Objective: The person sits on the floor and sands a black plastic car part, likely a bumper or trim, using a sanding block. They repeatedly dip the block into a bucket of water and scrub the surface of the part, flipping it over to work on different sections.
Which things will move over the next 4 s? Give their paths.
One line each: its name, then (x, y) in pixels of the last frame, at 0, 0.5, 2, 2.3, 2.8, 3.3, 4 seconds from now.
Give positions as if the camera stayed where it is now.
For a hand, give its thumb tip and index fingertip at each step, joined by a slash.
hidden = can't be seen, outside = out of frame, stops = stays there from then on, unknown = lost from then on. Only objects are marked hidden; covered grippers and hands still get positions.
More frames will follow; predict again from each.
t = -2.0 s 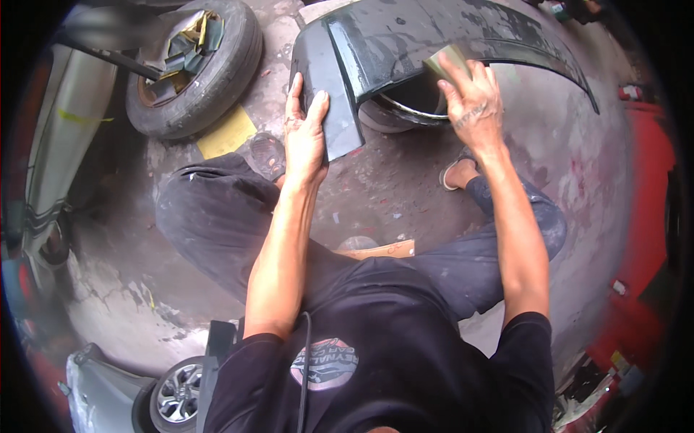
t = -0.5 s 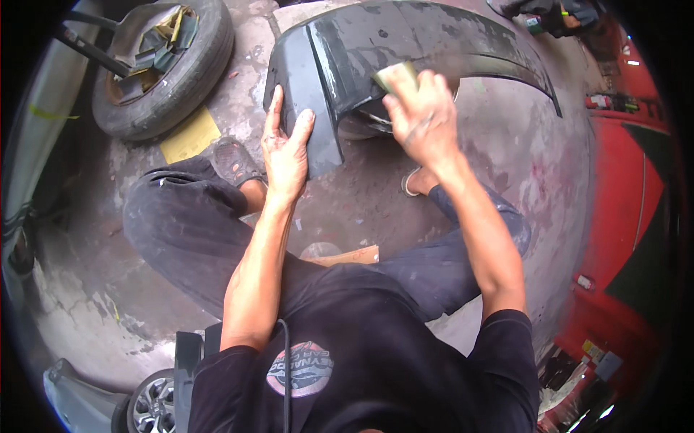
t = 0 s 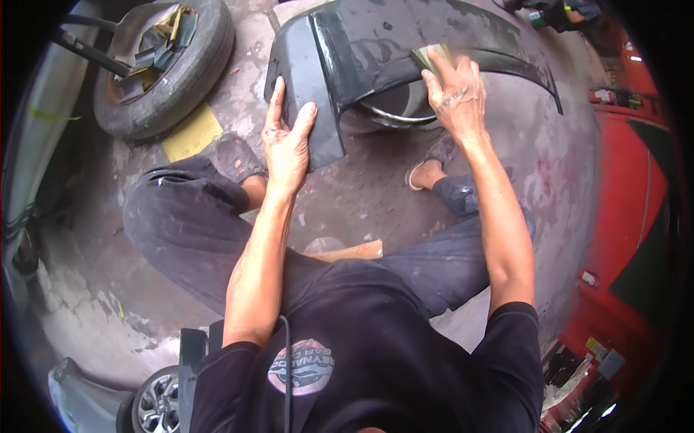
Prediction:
sandpaper-wrapped sanding block: (434, 60) (398, 82) (423, 61) (426, 62) (411, 69) (410, 67) (401, 83)
right hand: (419, 77)/(421, 55) (393, 101)/(390, 74) (408, 84)/(408, 61) (410, 81)/(412, 56) (403, 88)/(407, 62) (407, 79)/(410, 56) (400, 94)/(403, 69)

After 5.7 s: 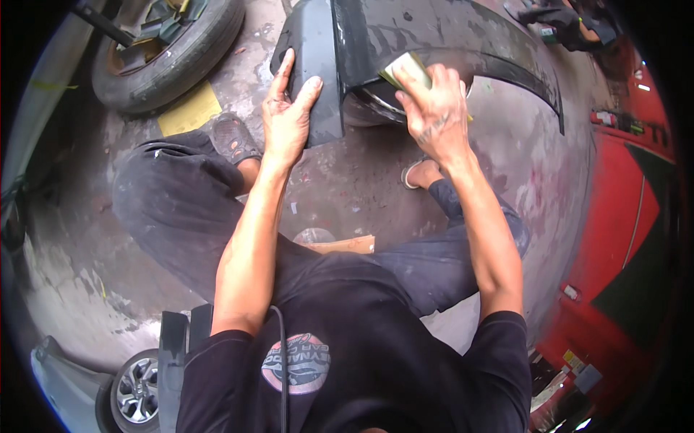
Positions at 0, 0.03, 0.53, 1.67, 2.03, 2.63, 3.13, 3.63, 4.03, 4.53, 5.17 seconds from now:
sandpaper-wrapped sanding block: (407, 73) (408, 74) (405, 70) (408, 67) (422, 68) (410, 71) (407, 70) (410, 64) (416, 69) (405, 66) (410, 69)
right hand: (401, 96)/(394, 71) (404, 92)/(397, 67) (407, 90)/(398, 65) (403, 79)/(406, 54) (413, 86)/(416, 61) (404, 93)/(403, 64) (404, 89)/(397, 64) (407, 85)/(402, 61) (412, 88)/(410, 62) (402, 85)/(401, 58) (403, 88)/(402, 64)

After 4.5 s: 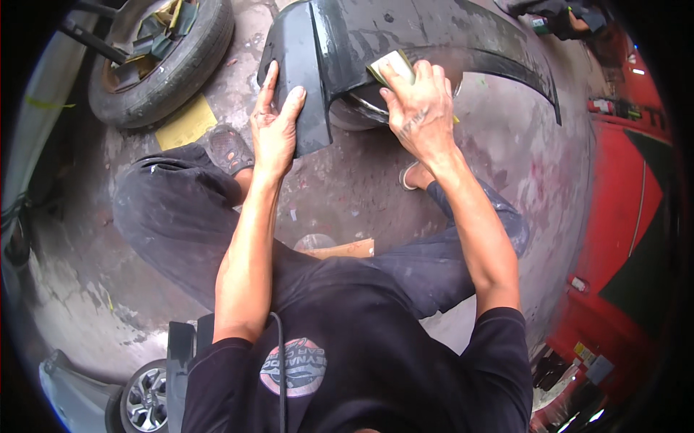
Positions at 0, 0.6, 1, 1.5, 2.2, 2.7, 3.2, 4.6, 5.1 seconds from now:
black curved car body panel: (388, 27) (391, 29) (388, 23) (388, 28) (362, 28) (359, 25) (361, 25) (359, 24) (363, 28)
sandpaper-wrapped sanding block: (391, 69) (396, 72) (405, 56) (422, 86) (340, 133) (352, 106) (344, 125) (377, 60) (391, 62)
left hand: (305, 90)/(278, 63) (304, 90)/(278, 64) (304, 89)/(279, 63) (298, 86)/(274, 61) (262, 99)/(241, 74) (263, 99)/(242, 76) (262, 99)/(245, 76) (276, 97)/(251, 72) (303, 103)/(260, 81)
right hand: (390, 88)/(386, 62) (391, 92)/(388, 67) (398, 84)/(390, 60) (421, 102)/(428, 54) (347, 143)/(343, 73) (359, 118)/(366, 54) (353, 136)/(352, 69) (377, 83)/(367, 54) (381, 82)/(381, 59)

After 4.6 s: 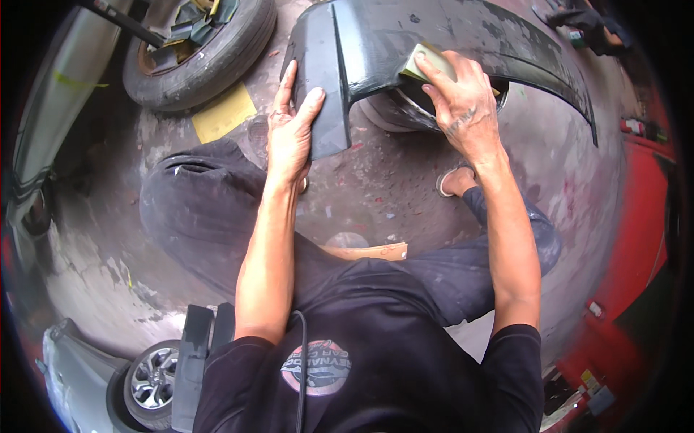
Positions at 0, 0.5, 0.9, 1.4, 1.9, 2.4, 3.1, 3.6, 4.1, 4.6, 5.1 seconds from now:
black curved car body panel: (412, 26) (416, 31) (421, 36) (423, 35) (424, 33) (423, 33) (422, 31) (425, 31) (429, 32) (429, 35) (426, 29)
sandpaper-wrapped sanding block: (429, 66) (444, 69) (442, 80) (435, 84) (433, 79) (433, 71) (440, 64) (440, 62) (426, 117) (414, 142) (412, 130)
left hand: (324, 94)/(298, 65) (352, 103)/(306, 76) (356, 103)/(306, 74) (355, 103)/(309, 73) (355, 100)/(309, 72) (354, 97)/(307, 71) (349, 96)/(305, 71) (348, 97)/(304, 71) (343, 97)/(301, 69) (339, 94)/(300, 68) (333, 90)/(300, 68)
right hand: (428, 89)/(420, 58) (431, 89)/(434, 65) (430, 96)/(431, 73) (428, 93)/(429, 70) (427, 91)/(429, 70) (429, 90)/(424, 69) (428, 90)/(423, 68) (432, 78)/(433, 57) (431, 123)/(437, 60) (416, 154)/(411, 91) (410, 142)/(414, 78)

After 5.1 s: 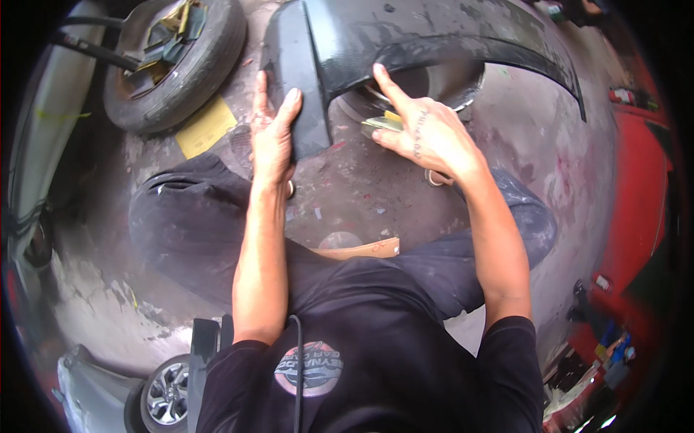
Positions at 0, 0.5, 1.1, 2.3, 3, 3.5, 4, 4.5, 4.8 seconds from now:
black curved car body panel: (388, 19) outside (518, 41) outside (585, 73) (633, 114) hidden hidden hidden
sandpaper-wrapped sanding block: (385, 124) (403, 81) (341, 46) (352, 67) (468, 135) (492, 58) (503, 68) (515, 29) (539, 40)
left hand: (301, 94)/(269, 76) (311, 93)/(275, 73) (291, 72)/(312, 60) (301, 68)/(346, 65) (451, 48)/(448, 55) (461, 50)/(452, 60) (506, 44)/(486, 16) (496, 11)/outside (532, 31)/outside
right hand: (384, 137)/(381, 71) (416, 47)/(400, 46) (321, 68)/(332, 36) (349, 84)/(353, 45) (476, 123)/(478, 107) (500, 29)/(478, 15) (503, 33)/(484, 24) (538, 27)/(508, 10) (556, 32)/(516, 21)

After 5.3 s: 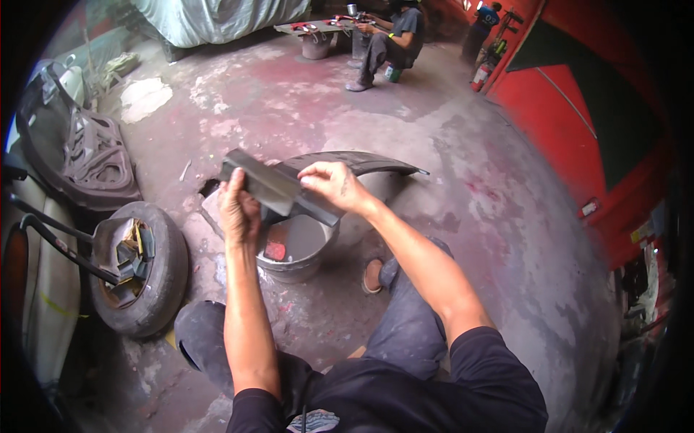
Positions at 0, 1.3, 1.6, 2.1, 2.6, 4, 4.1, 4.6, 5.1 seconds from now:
black curved car body panel: (349, 161) (325, 160) (328, 158) (329, 169) (330, 176) (337, 177) (345, 174) (336, 176) (333, 182)
sandpaper-wrapped sanding block: (261, 182) hidden hidden (236, 223) (252, 202) (260, 189) (278, 197) (318, 230) (298, 209)
left hand: (240, 172)/(245, 163) (266, 273)/(264, 268) (270, 273)/(267, 268) (243, 204)/(238, 205) (263, 205)/(246, 188) (275, 201)/(265, 183) (291, 211)/(282, 190) (324, 239)/(315, 212) (310, 224)/(298, 199)
right hand: (303, 179)/(302, 178) (319, 227)/(318, 210) (319, 223)/(318, 207) (315, 221)/(315, 201) (320, 222)/(321, 208) (322, 234)/(320, 220) (324, 230)/(321, 215) (325, 228)/(322, 211) (329, 222)/(325, 208)

